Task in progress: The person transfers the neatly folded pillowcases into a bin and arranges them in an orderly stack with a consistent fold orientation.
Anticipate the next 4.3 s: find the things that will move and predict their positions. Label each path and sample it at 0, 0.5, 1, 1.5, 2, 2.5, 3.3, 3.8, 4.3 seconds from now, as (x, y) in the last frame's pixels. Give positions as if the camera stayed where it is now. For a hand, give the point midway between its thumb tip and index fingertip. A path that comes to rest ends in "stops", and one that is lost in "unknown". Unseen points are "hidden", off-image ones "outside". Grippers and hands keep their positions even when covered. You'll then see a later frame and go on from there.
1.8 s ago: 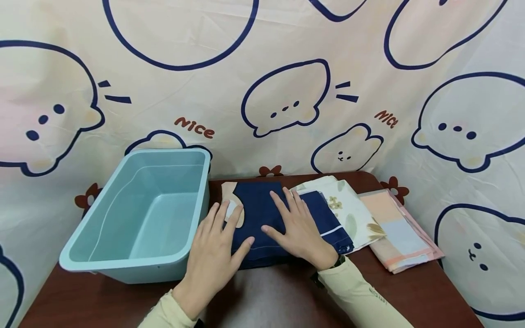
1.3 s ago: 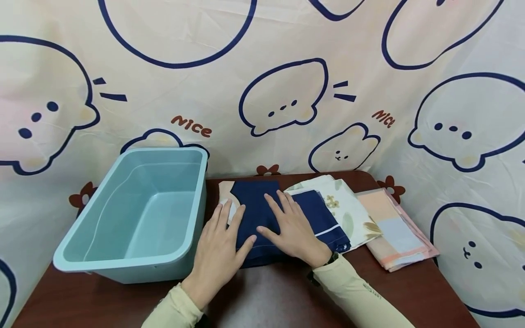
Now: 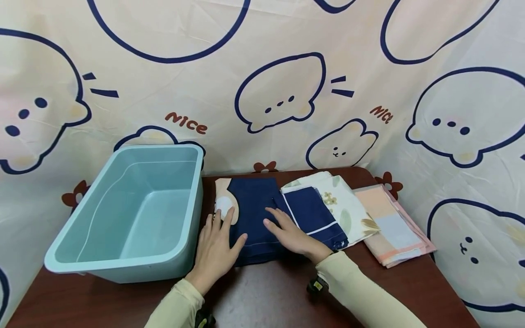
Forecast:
navy pillowcase with peach cartoon print: (250, 218) (250, 218) (250, 218) (250, 220) (253, 225) (252, 226) (255, 232) (264, 229) (275, 231)
left hand: (234, 221) (230, 227) (226, 223) (218, 220) (218, 221) (224, 218) (227, 212) (233, 212) (236, 205)
right hand: (260, 214) (264, 214) (261, 222) (264, 220) (271, 216) (268, 218) (272, 211) (285, 211) (295, 207)

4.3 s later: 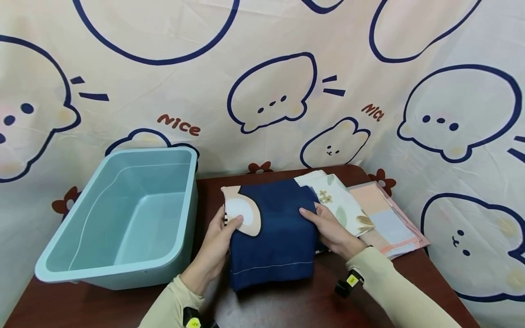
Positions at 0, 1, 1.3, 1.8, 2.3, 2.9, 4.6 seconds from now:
navy pillowcase with peach cartoon print: (272, 231) (275, 225) (270, 221) (259, 214) (244, 208) (224, 203) (155, 192)
left hand: (232, 207) (233, 201) (227, 194) (216, 187) (201, 176) (181, 170) (108, 158)
right hand: (290, 206) (299, 198) (295, 193) (288, 188) (274, 181) (258, 175) (200, 163)

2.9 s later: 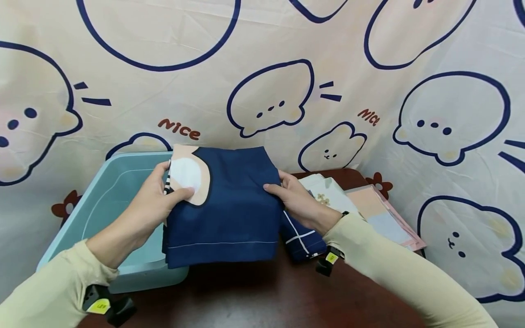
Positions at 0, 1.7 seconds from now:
navy pillowcase with peach cartoon print: (223, 205) (156, 194)
left hand: (181, 173) (110, 161)
right hand: (257, 177) (200, 166)

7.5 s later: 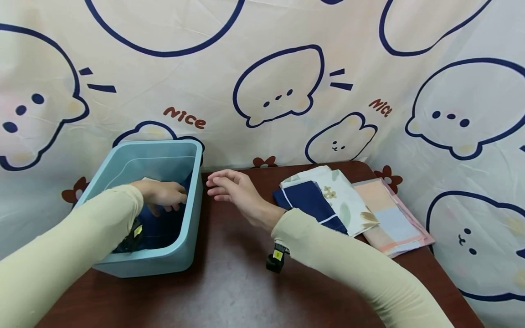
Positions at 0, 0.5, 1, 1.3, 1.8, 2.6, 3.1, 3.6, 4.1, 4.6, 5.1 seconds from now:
navy pillowcase with white stripes: (310, 205) (310, 205) (310, 205) (310, 205) (310, 205) (310, 205) (310, 205) (310, 205) (310, 205) (319, 220) (318, 217)
left hand: (184, 200) (176, 196) (183, 199) (180, 171) (205, 163) (265, 202) (265, 219) (272, 221) (279, 212) (282, 212) (283, 211)
right hand: (205, 178) (208, 176) (211, 177) (222, 176) (240, 176) (268, 193) (284, 205) (298, 206) (317, 201) stops

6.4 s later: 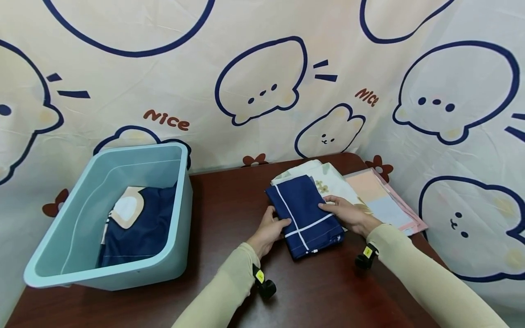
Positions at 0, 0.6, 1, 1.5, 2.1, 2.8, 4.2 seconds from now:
navy pillowcase with white stripes: (304, 216) (302, 216) (299, 214) (296, 216) (294, 213) (290, 209) (269, 208)
left hand: (282, 215) (277, 213) (274, 210) (269, 211) (268, 207) (263, 203) (239, 195)
right hand: (314, 205) (316, 203) (315, 201) (308, 206) (307, 201) (305, 197) (288, 192)

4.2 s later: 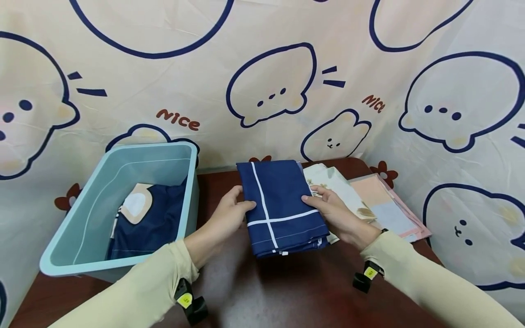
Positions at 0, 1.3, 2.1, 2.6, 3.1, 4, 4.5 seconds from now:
navy pillowcase with white stripes: (281, 207) (241, 199) (212, 197) (199, 195) (178, 196) (157, 195) (142, 194)
left hand: (248, 195) (206, 184) (179, 182) (162, 177) (139, 177) (119, 179) (102, 179)
right hand: (295, 194) (261, 190) (237, 188) (226, 185) (211, 188) (189, 192) (177, 189)

